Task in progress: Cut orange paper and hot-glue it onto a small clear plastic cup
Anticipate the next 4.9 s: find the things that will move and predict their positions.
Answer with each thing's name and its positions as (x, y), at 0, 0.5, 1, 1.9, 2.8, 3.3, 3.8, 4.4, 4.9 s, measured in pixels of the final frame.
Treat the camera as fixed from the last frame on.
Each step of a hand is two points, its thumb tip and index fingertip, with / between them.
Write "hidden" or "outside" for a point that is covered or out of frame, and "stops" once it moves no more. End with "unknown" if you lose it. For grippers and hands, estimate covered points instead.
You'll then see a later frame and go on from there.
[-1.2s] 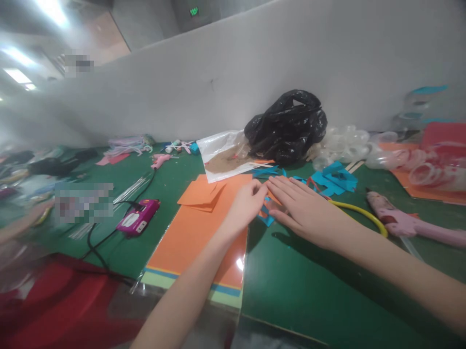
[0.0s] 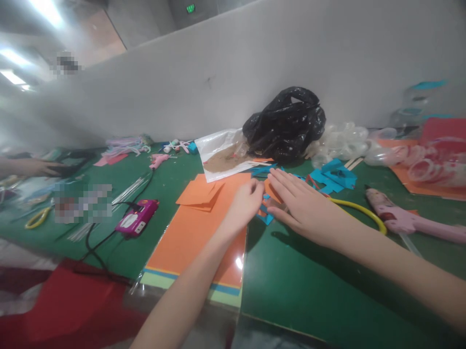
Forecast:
left hand: (263, 184)/(260, 196) (264, 184)/(261, 197) (264, 184)/(261, 196) (263, 183)/(261, 196) (263, 183)/(260, 196) (257, 178)/(255, 191) (256, 175)/(255, 188) (259, 177)/(259, 189) (260, 177)/(260, 188)

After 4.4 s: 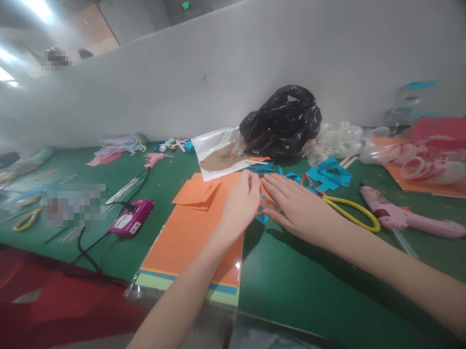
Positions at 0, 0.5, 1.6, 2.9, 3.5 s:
small orange and blue paper stack: (264, 198) (264, 196) (279, 188) stops
left hand: (256, 175)/(256, 188) (256, 176)/(257, 187) (291, 197)/(282, 176) (275, 196)/(282, 182) (275, 195)/(279, 190)
right hand: (260, 210)/(260, 184) (260, 210)/(260, 184) (308, 192)/(314, 158) (334, 207)/(341, 214) (329, 211)/(338, 211)

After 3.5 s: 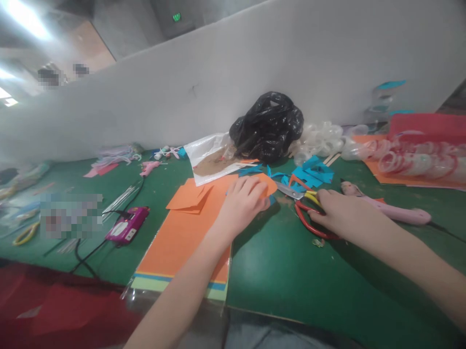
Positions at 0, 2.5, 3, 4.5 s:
right hand: (314, 208)/(323, 207) (309, 220)/(297, 229) (298, 215)/(298, 227) (316, 191)/(314, 230)

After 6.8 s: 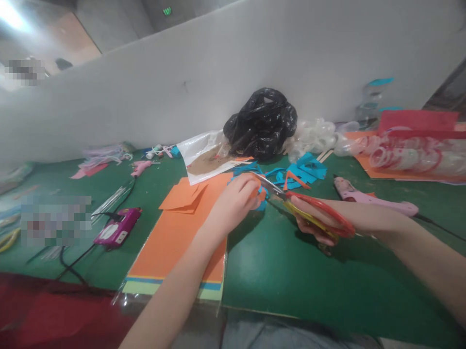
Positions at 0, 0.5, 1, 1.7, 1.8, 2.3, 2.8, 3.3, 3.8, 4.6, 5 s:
red and yellow handled scissors: (296, 202) (292, 203) (292, 201) (291, 200) (290, 199) (289, 201) (290, 201) (290, 202) (289, 200) (287, 203) (283, 204)
left hand: (259, 191)/(260, 194) (259, 190)/(261, 194) (252, 192)/(257, 196) (249, 191)/(252, 197) (250, 191)/(252, 196) (250, 189)/(254, 190) (248, 189)/(254, 189) (249, 190)/(256, 194) (245, 188)/(251, 189) (250, 188)/(253, 190) (250, 189)/(254, 188)
right hand: (287, 209)/(301, 225) (295, 230)/(286, 223) (292, 229)/(290, 221) (298, 233)/(304, 232) (295, 230)/(293, 226) (283, 219)/(295, 219) (286, 224)/(279, 217) (282, 216)/(294, 221) (282, 216)/(286, 218) (287, 238)/(274, 217) (268, 215)/(264, 215)

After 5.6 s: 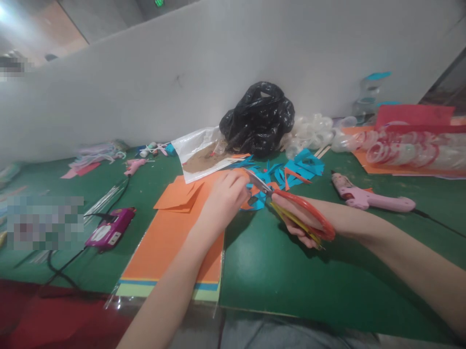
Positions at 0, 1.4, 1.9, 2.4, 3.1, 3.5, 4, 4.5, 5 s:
right hand: (268, 216)/(267, 217) (271, 219)/(267, 216) (275, 219)/(277, 227) (280, 238)/(269, 225) (264, 219)/(279, 232) (261, 218)/(261, 217) (265, 227)/(293, 234) (273, 226)/(268, 217) (263, 210)/(269, 220)

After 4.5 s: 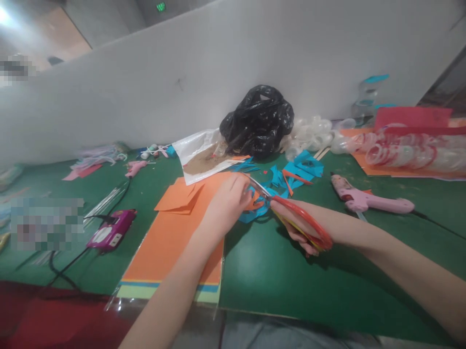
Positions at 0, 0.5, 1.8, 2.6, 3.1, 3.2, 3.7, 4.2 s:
small orange and blue paper stack: (249, 190) (246, 186) (243, 185) (242, 182) (244, 186) stops
right hand: (273, 228)/(268, 219) (263, 211)/(269, 222) (266, 226)/(286, 230) (261, 214)/(282, 230) (267, 213)/(274, 228) (272, 225)/(291, 235) (278, 225)/(290, 227) (276, 221)/(295, 223)

